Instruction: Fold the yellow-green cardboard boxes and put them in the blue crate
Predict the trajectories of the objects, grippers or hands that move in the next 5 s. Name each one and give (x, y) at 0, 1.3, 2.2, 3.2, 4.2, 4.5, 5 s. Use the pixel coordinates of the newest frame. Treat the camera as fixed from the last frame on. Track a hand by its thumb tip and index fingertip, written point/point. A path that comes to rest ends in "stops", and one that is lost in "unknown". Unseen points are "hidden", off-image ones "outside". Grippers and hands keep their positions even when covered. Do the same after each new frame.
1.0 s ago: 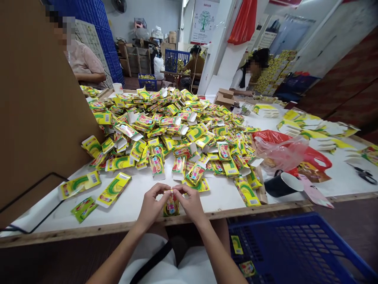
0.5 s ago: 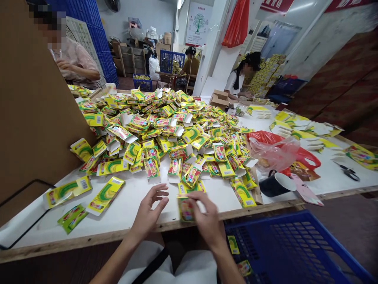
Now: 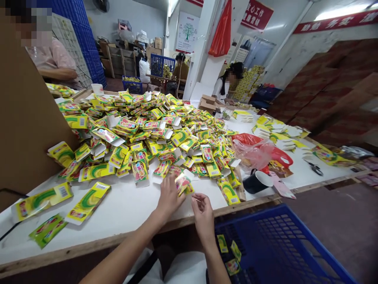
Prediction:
yellow-green cardboard box: (182, 184) (160, 210) hidden hidden hidden hidden hidden
yellow-green cardboard box: (189, 190) (189, 190) (185, 193) (161, 210) (155, 218) (233, 239) hidden
yellow-green cardboard box: (139, 171) (139, 171) (139, 171) (139, 171) (139, 171) (136, 168) (160, 195)
left hand: (183, 192)/(181, 175) (158, 198)/(160, 196) (184, 195)/(184, 190) (161, 198)/(163, 193) (163, 206)/(168, 203) (141, 177)/(133, 167) (155, 201)/(162, 195)
right hand: (192, 198)/(193, 195) (165, 193)/(162, 195) (215, 221)/(212, 217) (170, 192)/(169, 190) (169, 202)/(166, 201) (237, 216)/(237, 210) (166, 213)/(164, 198)

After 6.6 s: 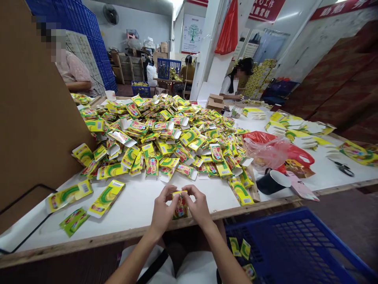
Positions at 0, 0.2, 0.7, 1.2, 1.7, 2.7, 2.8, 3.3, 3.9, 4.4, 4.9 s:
yellow-green cardboard box: (180, 204) (181, 204) (242, 219) hidden hidden hidden hidden hidden hidden hidden hidden
yellow-green cardboard box: (169, 163) (169, 163) (170, 162) (182, 197) (178, 203) (175, 209) (180, 208) hidden hidden hidden hidden
yellow-green cardboard box: (167, 173) (167, 173) (167, 173) (167, 173) (167, 173) (167, 173) (167, 173) (170, 171) (174, 206) stops
left hand: (179, 194)/(179, 190) (179, 192)/(181, 192) (174, 174)/(173, 161) (177, 190)/(175, 182) (178, 194)/(180, 192) (176, 203)/(182, 200) (174, 201)/(181, 195) (174, 177)/(178, 176) (173, 197)/(175, 198) (172, 201)/(175, 197) (172, 194)/(174, 194)
right hand: (183, 191)/(181, 190) (184, 189)/(182, 192) (240, 201)/(239, 202) (191, 199)/(191, 192) (185, 194)/(183, 191) (183, 201)/(180, 201) (192, 201)/(188, 201) (230, 220)/(227, 216) (181, 199)/(178, 194) (178, 199)/(175, 196) (178, 191)/(176, 194)

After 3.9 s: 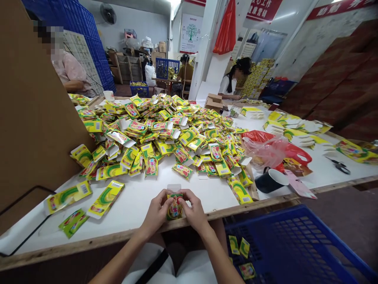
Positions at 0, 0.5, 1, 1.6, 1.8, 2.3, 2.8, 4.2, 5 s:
yellow-green cardboard box: (151, 166) (151, 166) (151, 166) (151, 166) (151, 166) (155, 163) (173, 193) (177, 207) hidden
left hand: (173, 198)/(175, 198) (172, 202)/(175, 197) (172, 194)/(174, 194) (172, 195)/(174, 193) (172, 200)/(176, 196) (159, 170)/(150, 159) (171, 188)/(169, 185) (175, 196)/(177, 193) (186, 182)/(190, 176)
right hand: (181, 199)/(177, 194) (178, 199)/(175, 196) (178, 191)/(176, 194) (179, 190)/(177, 194) (178, 197)/(175, 195) (231, 219)/(228, 220) (180, 199)/(182, 189) (182, 192)/(178, 192) (214, 210)/(210, 210)

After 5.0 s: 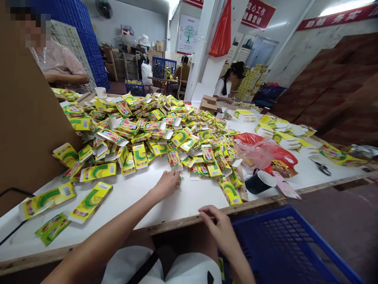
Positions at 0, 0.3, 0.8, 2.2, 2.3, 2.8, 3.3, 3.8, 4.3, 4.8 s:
yellow-green cardboard box: (177, 178) (173, 189) (168, 204) (161, 209) (161, 208) (162, 210) (202, 232) (263, 266) stops
yellow-green cardboard box: (140, 155) (140, 155) (140, 155) (140, 155) (140, 155) (140, 155) (139, 153) (161, 203) (160, 206) (159, 209)
left hand: (178, 184)/(181, 177) (174, 198)/(175, 184) (166, 202)/(167, 190) (160, 195)/(162, 194) (160, 194)/(162, 194) (161, 199)/(164, 198) (145, 161)/(147, 154) (160, 196)/(158, 186) (161, 205)/(164, 197) (164, 201)/(168, 198)
right hand: (203, 212)/(199, 213) (179, 205)/(177, 204) (178, 197)/(173, 198) (166, 196)/(162, 195) (166, 194)/(161, 194) (167, 197)/(162, 197) (196, 215)/(194, 215) (171, 201)/(173, 196) (176, 202)/(174, 195) (171, 200)/(169, 197)

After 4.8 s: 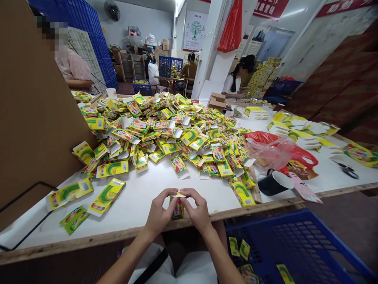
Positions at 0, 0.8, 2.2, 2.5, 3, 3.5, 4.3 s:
yellow-green cardboard box: (178, 207) (214, 212) hidden hidden hidden hidden hidden
yellow-green cardboard box: (141, 161) (141, 161) (180, 204) (179, 205) (179, 206) (179, 207) hidden
left hand: (176, 199)/(179, 196) (156, 183)/(152, 174) (175, 197)/(176, 192) (174, 195)/(175, 193) (178, 195)/(179, 193) (177, 197)/(179, 194) (180, 176)/(186, 165)
right hand: (183, 198)/(180, 196) (216, 199)/(213, 200) (187, 195)/(185, 190) (182, 190)/(181, 195) (183, 193)/(179, 193) (184, 196)/(182, 194) (208, 207)/(204, 208)

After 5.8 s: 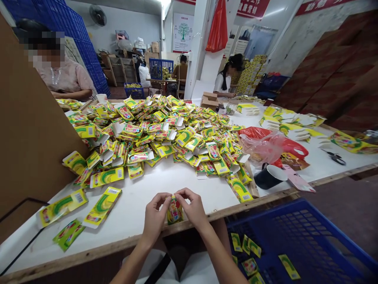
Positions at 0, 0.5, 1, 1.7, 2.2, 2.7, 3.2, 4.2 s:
yellow-green cardboard box: (174, 211) (255, 237) hidden hidden hidden hidden hidden hidden
yellow-green cardboard box: (102, 207) (108, 200) (173, 203) (174, 208) (172, 209) (172, 209) hidden hidden
yellow-green cardboard box: (135, 170) (135, 170) (135, 170) (135, 170) (135, 170) (135, 170) (138, 167) (172, 209)
left hand: (171, 198)/(173, 197) (119, 200)/(105, 191) (164, 203)/(158, 190) (170, 201)/(172, 199) (171, 197)/(172, 195) (168, 198)/(171, 195) (136, 173)/(138, 166) (169, 200)/(172, 195)
right hand: (177, 195)/(175, 197) (243, 206)/(242, 203) (176, 206)/(179, 195) (178, 196)/(175, 200) (177, 194)/(174, 195) (178, 197)/(176, 198) (215, 207)/(212, 207) (178, 193)/(175, 190)

